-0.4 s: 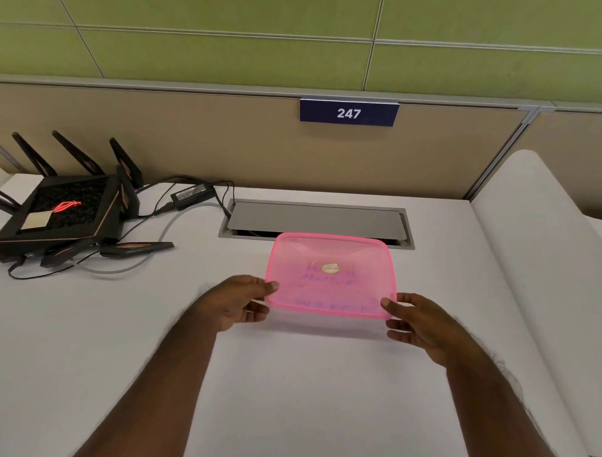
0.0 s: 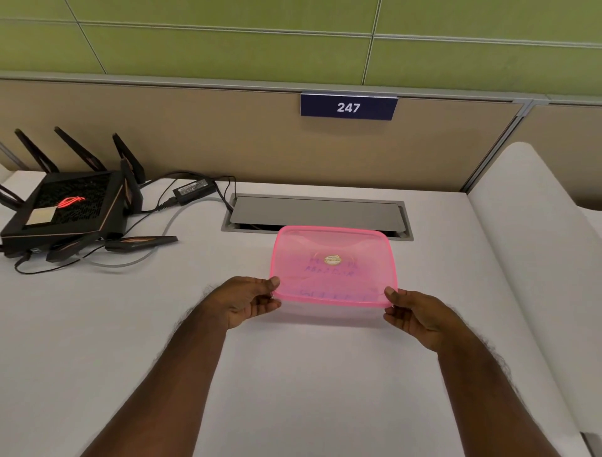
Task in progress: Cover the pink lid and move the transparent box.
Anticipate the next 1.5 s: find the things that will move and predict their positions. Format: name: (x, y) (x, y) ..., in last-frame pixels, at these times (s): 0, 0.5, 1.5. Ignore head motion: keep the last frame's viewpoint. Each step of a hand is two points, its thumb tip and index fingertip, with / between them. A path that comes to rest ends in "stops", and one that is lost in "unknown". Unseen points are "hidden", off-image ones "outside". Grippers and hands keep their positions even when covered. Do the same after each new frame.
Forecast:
transparent box with pink lid: (333, 269) (333, 270) (318, 289)
left hand: (278, 284)/(275, 291) (278, 285)/(277, 290) (257, 303)/(257, 311)
right hand: (385, 293)/(383, 296) (383, 293)/(382, 295) (376, 316)/(375, 320)

